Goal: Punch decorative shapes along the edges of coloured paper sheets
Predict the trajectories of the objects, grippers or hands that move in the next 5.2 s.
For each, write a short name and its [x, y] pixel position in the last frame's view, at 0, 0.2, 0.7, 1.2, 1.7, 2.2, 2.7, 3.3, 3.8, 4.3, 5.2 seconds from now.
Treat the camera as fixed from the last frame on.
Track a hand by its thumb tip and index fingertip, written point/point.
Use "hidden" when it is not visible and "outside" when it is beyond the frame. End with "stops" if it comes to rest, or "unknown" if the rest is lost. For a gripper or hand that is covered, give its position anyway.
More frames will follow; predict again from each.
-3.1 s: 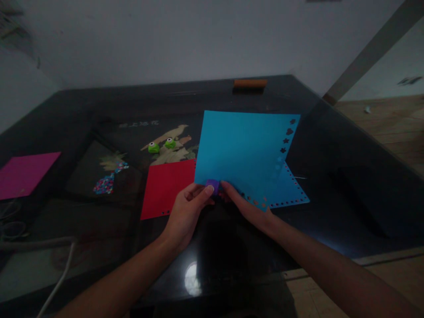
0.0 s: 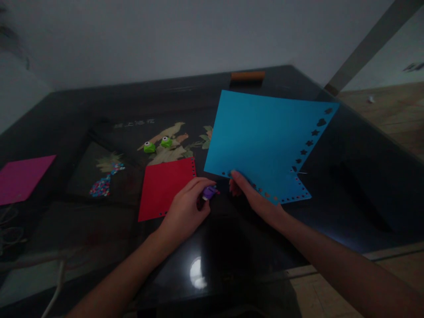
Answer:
light blue paper sheet: [262, 144] [263, 144] [264, 143] [266, 141] [267, 139] [291, 119] [338, 137] [343, 136] [311, 142] [266, 158] [278, 153]
purple craft punch: [209, 192] [207, 192] [210, 189] [205, 184] [203, 183] [201, 180] [225, 143] [230, 134] [233, 136] stops
left hand: [205, 201]/[217, 185] [202, 200]/[216, 184] [208, 197]/[213, 179] [201, 178]/[209, 173] [198, 174]/[209, 174] [211, 183]/[211, 176] [231, 152]/[231, 140] [234, 139]/[231, 136] [237, 154]/[241, 152] [243, 181]/[241, 185] [242, 186]/[243, 168]
right hand: [231, 172]/[231, 185] [231, 170]/[231, 185] [232, 170]/[232, 185] [233, 168]/[233, 185] [238, 165]/[236, 184] [272, 146]/[265, 162] [308, 160]/[302, 170] [313, 159]/[305, 171] [293, 167]/[285, 182] [279, 180]/[272, 185] [309, 166]/[309, 157]

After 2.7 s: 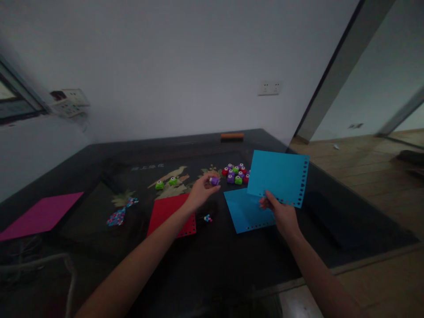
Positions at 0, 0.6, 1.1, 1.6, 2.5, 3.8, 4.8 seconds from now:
light blue paper sheet: [278, 177] [281, 176] [265, 180] [240, 191] [251, 188] [251, 205] [251, 207]
left hand: [219, 187]/[219, 179] [223, 179]/[221, 177] [223, 189]/[226, 188] [226, 206]/[226, 211] [226, 211]/[226, 198] [233, 228]/[240, 218] [241, 236]/[241, 219]
right hand: [265, 191]/[265, 198] [269, 190]/[267, 199] [257, 196]/[255, 207] [248, 205]/[247, 211] [269, 196]/[271, 190] [268, 206]/[268, 199] [272, 206]/[269, 201]

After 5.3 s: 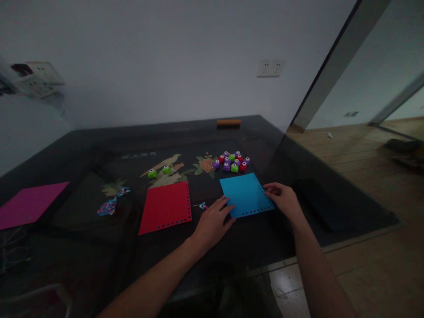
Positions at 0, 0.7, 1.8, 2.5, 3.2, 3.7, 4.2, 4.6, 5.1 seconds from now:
red paper sheet: [166, 206] [166, 206] [166, 206] [166, 206] [165, 196] [171, 185] [167, 182] [118, 161] [117, 159]
left hand: [233, 220]/[236, 208] [233, 213]/[235, 199] [159, 198]/[158, 188] [161, 205]/[158, 187] [153, 188]/[148, 174] [160, 194]/[165, 200] [161, 197]/[161, 206] [135, 179]/[138, 179] [136, 178]/[139, 179]
right hand: [267, 194]/[264, 188] [269, 188]/[267, 185] [177, 187]/[179, 179] [182, 190]/[181, 182] [182, 178]/[184, 179] [188, 165]/[192, 167] [190, 155]/[191, 164] [175, 167]/[175, 168] [163, 174]/[167, 168]

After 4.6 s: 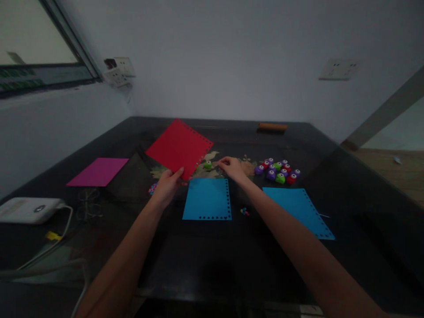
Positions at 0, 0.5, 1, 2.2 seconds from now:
red paper sheet: [180, 149] [180, 148] [186, 148] [233, 170]
green craft punch: [207, 165] [208, 162] [219, 166] [259, 200]
left hand: [187, 168]/[188, 169] [189, 168]/[190, 169] [193, 170]/[193, 175] [238, 193]/[237, 196]
right hand: [218, 163]/[218, 165] [204, 168]/[208, 163] [214, 170]/[217, 164] [261, 204]/[259, 193]

